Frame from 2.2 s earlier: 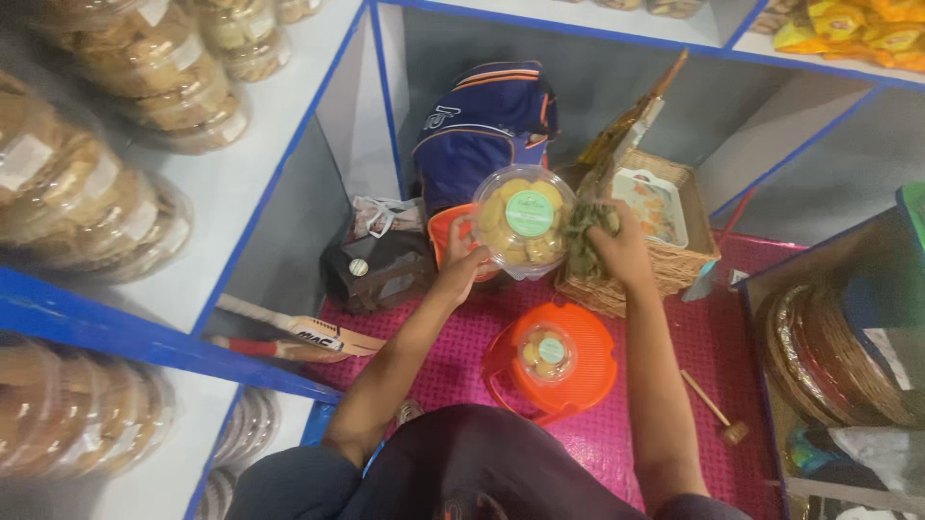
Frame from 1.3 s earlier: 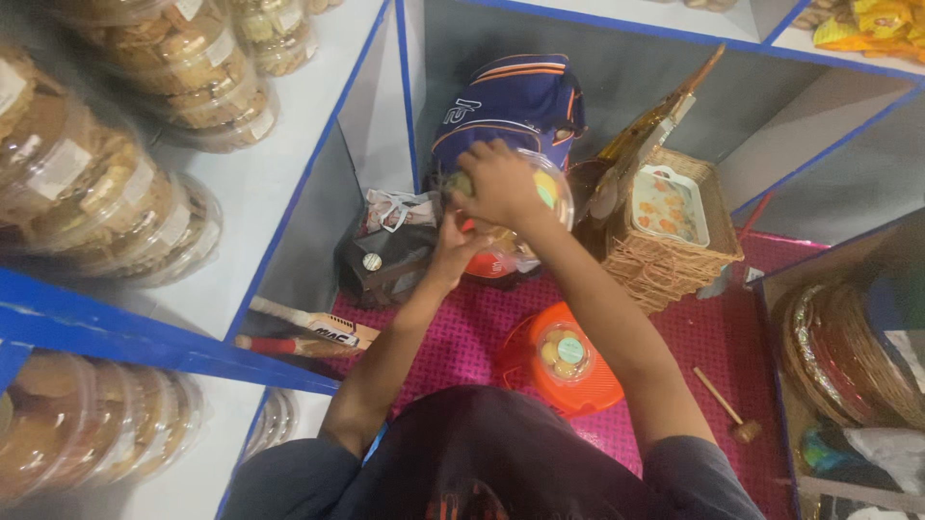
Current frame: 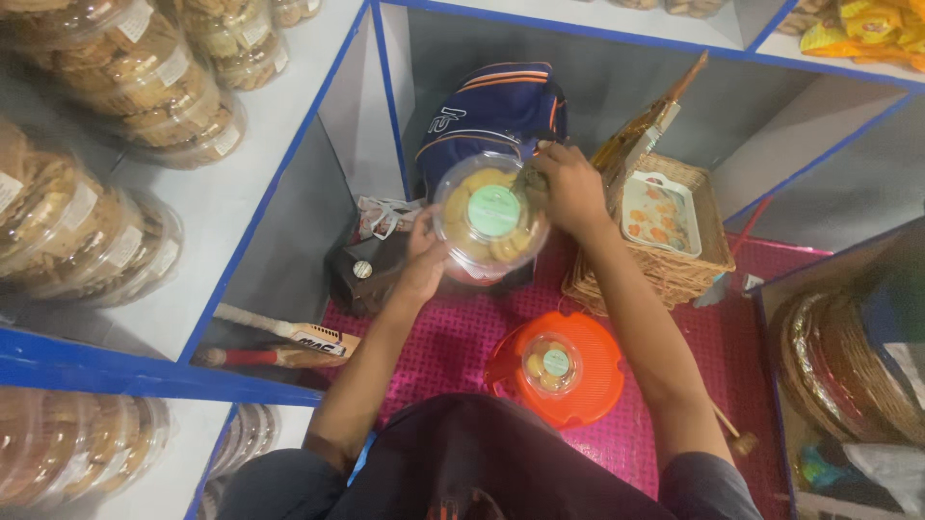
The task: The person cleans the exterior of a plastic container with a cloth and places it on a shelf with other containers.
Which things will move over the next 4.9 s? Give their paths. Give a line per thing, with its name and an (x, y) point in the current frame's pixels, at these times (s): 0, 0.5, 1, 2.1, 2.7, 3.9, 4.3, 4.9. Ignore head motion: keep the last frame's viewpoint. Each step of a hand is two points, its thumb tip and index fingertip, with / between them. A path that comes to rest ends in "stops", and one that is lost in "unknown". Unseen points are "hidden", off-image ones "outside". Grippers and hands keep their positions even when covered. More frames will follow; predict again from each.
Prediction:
round clear cookie container with green label: (490, 214) (498, 197) (511, 181) outside outside outside outside hidden
olive green cloth: (535, 179) (601, 219) (562, 248) (452, 8) outside outside outside (467, 203)
left hand: (453, 240)/(434, 206) (461, 229)/(441, 197) (475, 213)/(451, 182) outside outside outside outside (424, 226)/(424, 220)
right hand: (524, 194)/(533, 170) (613, 165)/(631, 167) (544, 203)/(557, 179) outside outside outside outside (414, 213)/(421, 209)

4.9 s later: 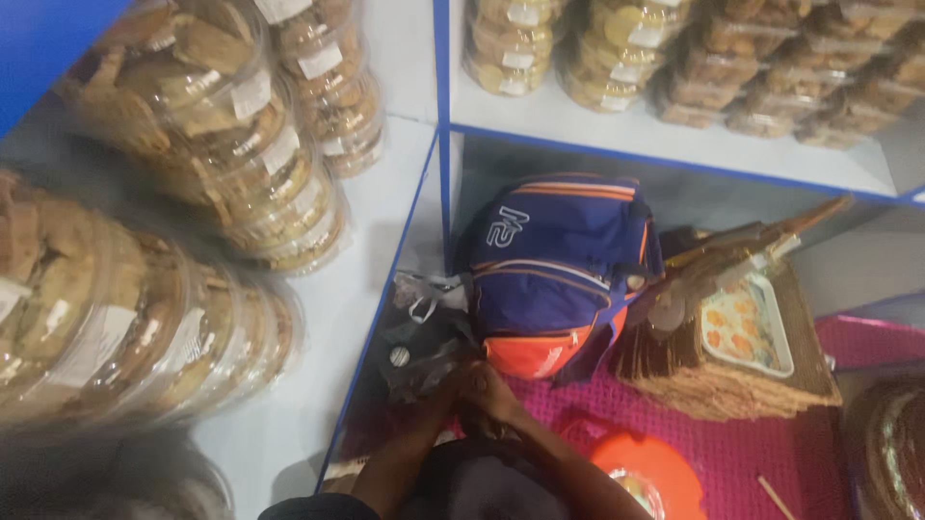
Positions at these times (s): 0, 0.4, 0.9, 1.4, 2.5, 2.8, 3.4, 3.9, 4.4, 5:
round clear cookie container with green label: (633, 495) (633, 495) (633, 495) (633, 495) (633, 495) (633, 495) outside outside outside outside
olive green cloth: (528, 380) (528, 512) outside outside outside outside outside outside outside outside
left hand: (466, 369)/(465, 356) (451, 498)/(454, 502) outside outside outside outside outside outside outside outside
right hand: (460, 385)/(468, 374) (523, 488)/(526, 484) outside outside outside outside outside outside outside outside

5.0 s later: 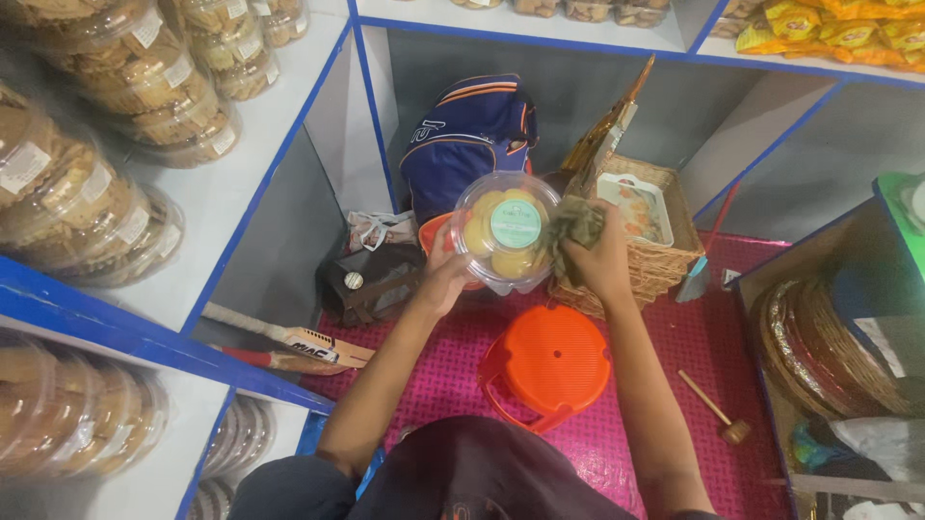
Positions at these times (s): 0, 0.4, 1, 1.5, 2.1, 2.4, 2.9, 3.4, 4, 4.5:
round clear cookie container with green label: (509, 230) (508, 237) (513, 227) (471, 205) (475, 242) (468, 260) (402, 204) (412, 123) outside outside
olive green cloth: (575, 231) (535, 170) (424, 235) (475, 278) (493, 193) (414, 226) (406, 255) (470, 190) (468, 13) outside
left hand: (472, 250)/(454, 213) (467, 260)/(451, 221) (466, 255)/(455, 224) (432, 236)/(415, 203) (431, 259)/(423, 225) (426, 266)/(417, 233) (365, 223)/(356, 200) (377, 148)/(361, 130) outside outside
right hand: (564, 239)/(594, 200) (527, 191)/(537, 160) (421, 255)/(419, 218) (468, 285)/(463, 257) (485, 209)/(481, 172) (398, 235)/(413, 208) (394, 253)/(395, 243) (450, 150)/(460, 127) outside outside

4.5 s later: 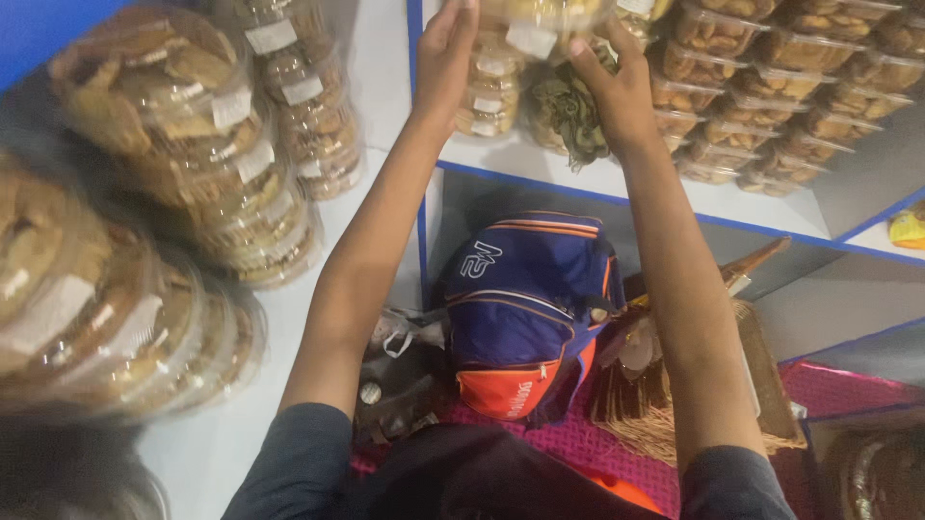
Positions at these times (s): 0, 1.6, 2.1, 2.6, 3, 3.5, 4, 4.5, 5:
round clear cookie container with green label: (542, 17) outside hidden hidden hidden hidden hidden hidden hidden
olive green cloth: (572, 113) (541, 8) (542, 26) (532, 67) (496, 302) (583, 487) (585, 511) outside (653, 248)
right hand: (572, 44)/(575, 38) outside outside (522, 30)/(529, 4) (489, 274)/(482, 273) (543, 436)/(528, 437) outside (578, 504)/(566, 489) (646, 211)/(651, 190)

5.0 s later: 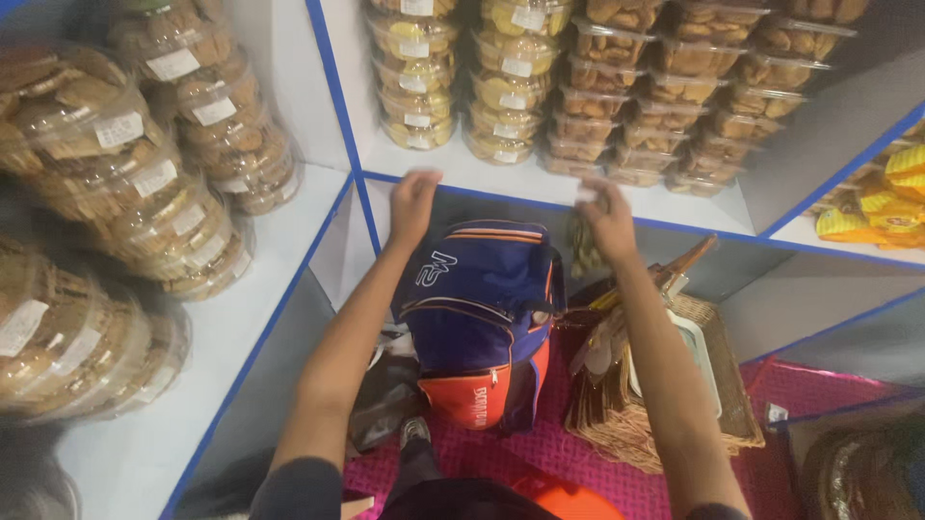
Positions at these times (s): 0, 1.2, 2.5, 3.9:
round clear cookie container with green label: hidden outside outside (560, 394)
olive green cloth: (584, 240) (551, 29) (560, 103) (619, 491)
left hand: (437, 173)/(438, 173) outside (493, 12)/(481, 13) (496, 386)/(487, 354)
right hand: (574, 205)/(579, 185) outside (575, 45)/(586, 18) (627, 432)/(627, 424)

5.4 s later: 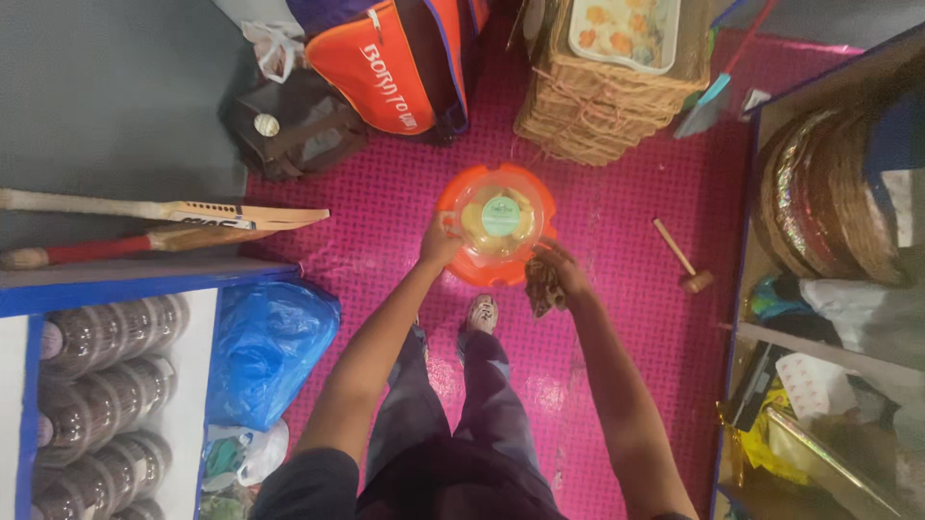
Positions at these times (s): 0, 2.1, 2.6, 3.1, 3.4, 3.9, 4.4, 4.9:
round clear cookie container with green label: (499, 220) (486, 235) (486, 235) (486, 235) (486, 235) (486, 235) (486, 235) hidden
olive green cloth: (543, 285) hidden hidden hidden (403, 308) (313, 218) (292, 42) outside
left hand: (466, 239)/(456, 214) outside unknown
right hand: (531, 249)/(534, 236) (546, 366)/(545, 350) (508, 338)/(503, 324) (406, 320)/(405, 311) (387, 298)/(387, 293) (266, 172)/(281, 179) outside/(254, 2) outside

